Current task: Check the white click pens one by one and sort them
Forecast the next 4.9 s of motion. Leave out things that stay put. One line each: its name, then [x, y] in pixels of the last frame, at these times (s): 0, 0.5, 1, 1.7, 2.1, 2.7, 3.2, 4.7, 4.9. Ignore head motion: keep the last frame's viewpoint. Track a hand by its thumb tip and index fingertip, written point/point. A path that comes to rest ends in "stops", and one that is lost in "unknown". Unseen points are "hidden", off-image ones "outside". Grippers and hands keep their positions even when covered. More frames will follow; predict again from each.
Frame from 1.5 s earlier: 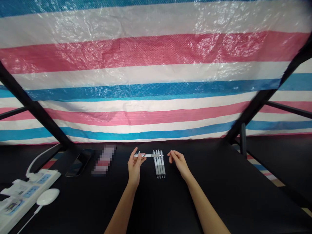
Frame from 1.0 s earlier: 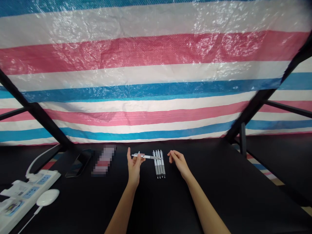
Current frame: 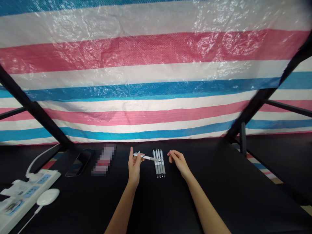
white click pen with grey grip: [147, 157] [147, 158] [128, 163] [138, 161] [137, 151] stops
white click pen with grey grip: [163, 163] [163, 163] [163, 163] [165, 162] [167, 158] [159, 159] [157, 161] [154, 158] [154, 160]
left hand: [140, 153]/[131, 148] [140, 153]/[133, 147] [129, 152]/[128, 152] [139, 159]/[138, 155] [139, 157]/[137, 155] [147, 159]/[149, 157] [144, 157]/[147, 157] [141, 155]/[142, 163] [141, 156]/[142, 164]
right hand: [170, 150]/[168, 156] [170, 150]/[168, 156] [166, 157]/[166, 158] [165, 162]/[164, 164] [168, 158]/[166, 155] [165, 154]/[162, 159] [163, 157]/[161, 167] [161, 160]/[162, 155] [161, 159]/[162, 164]

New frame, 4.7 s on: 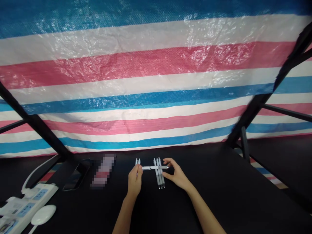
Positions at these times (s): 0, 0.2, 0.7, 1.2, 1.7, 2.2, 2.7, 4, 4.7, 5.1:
left hand: [141, 166]/[142, 174] [142, 166]/[143, 174] [141, 166]/[142, 175] [142, 166]/[143, 166] [142, 166]/[144, 169] [131, 164]/[133, 172] [132, 164]/[134, 171] [138, 164]/[140, 172] [136, 164]/[138, 172] [135, 164]/[138, 173]
right hand: [162, 170]/[162, 164] [162, 168]/[163, 174] [162, 167]/[165, 178] [164, 165]/[167, 174] [165, 165]/[163, 168] [168, 163]/[165, 164] [168, 163]/[165, 164] [163, 165]/[159, 167] [164, 167]/[163, 166] [164, 168]/[164, 170]

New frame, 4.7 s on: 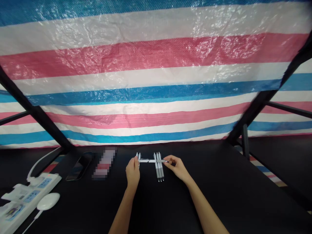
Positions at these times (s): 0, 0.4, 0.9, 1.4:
right hand: [164, 161]/[163, 161] [164, 162]/[163, 164] [163, 161]/[163, 164] [165, 158]/[171, 171]

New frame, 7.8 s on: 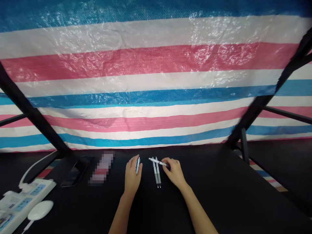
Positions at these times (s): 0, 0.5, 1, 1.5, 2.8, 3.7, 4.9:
white click pen with grey grip: [160, 163] [158, 166] [157, 167] [158, 167] [159, 166] [154, 165] [153, 162]
left hand: [142, 164]/[140, 155] [147, 167]/[149, 162] [145, 165]/[147, 167] [144, 165]/[147, 168] [144, 165]/[146, 168] [139, 161]/[142, 166] [136, 160]/[137, 169]
right hand: [164, 165]/[161, 162] [164, 161]/[165, 170] [165, 160]/[171, 171] [166, 160]/[173, 170] [167, 159]/[174, 169] [162, 164]/[162, 166] [167, 161]/[167, 160]

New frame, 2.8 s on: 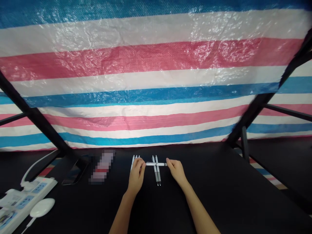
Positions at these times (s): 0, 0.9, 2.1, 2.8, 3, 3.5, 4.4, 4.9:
white click pen with grey grip: [158, 164] [154, 164] [153, 161] [152, 162] [152, 163] [153, 163] stops
left hand: [144, 163]/[146, 166] [139, 159]/[142, 164] [136, 159]/[137, 168] [135, 159]/[135, 168] [136, 159]/[136, 168] [139, 160]/[139, 169] stops
right hand: [167, 158]/[174, 168] [162, 163]/[162, 164] [167, 160]/[167, 158] [170, 160]/[171, 159] [170, 160]/[170, 159] [166, 162]/[167, 162] [162, 162]/[162, 163] [164, 162]/[165, 165]

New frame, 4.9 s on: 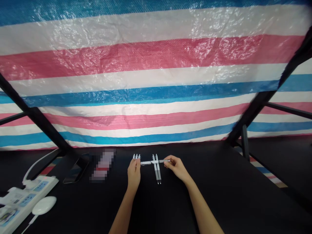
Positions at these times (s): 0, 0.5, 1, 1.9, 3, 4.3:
white click pen with grey grip: [155, 162] [154, 163] [154, 162] [155, 163] [145, 170] [144, 171]
left hand: [139, 159]/[140, 167] [139, 158]/[140, 167] [138, 158]/[140, 167] [139, 158]/[143, 165] [140, 158]/[137, 151] [141, 159]/[138, 151]
right hand: [164, 161]/[165, 164] [166, 159]/[165, 165] [164, 162]/[164, 162] [165, 157]/[171, 170] [170, 153]/[169, 164] [175, 151]/[174, 158]

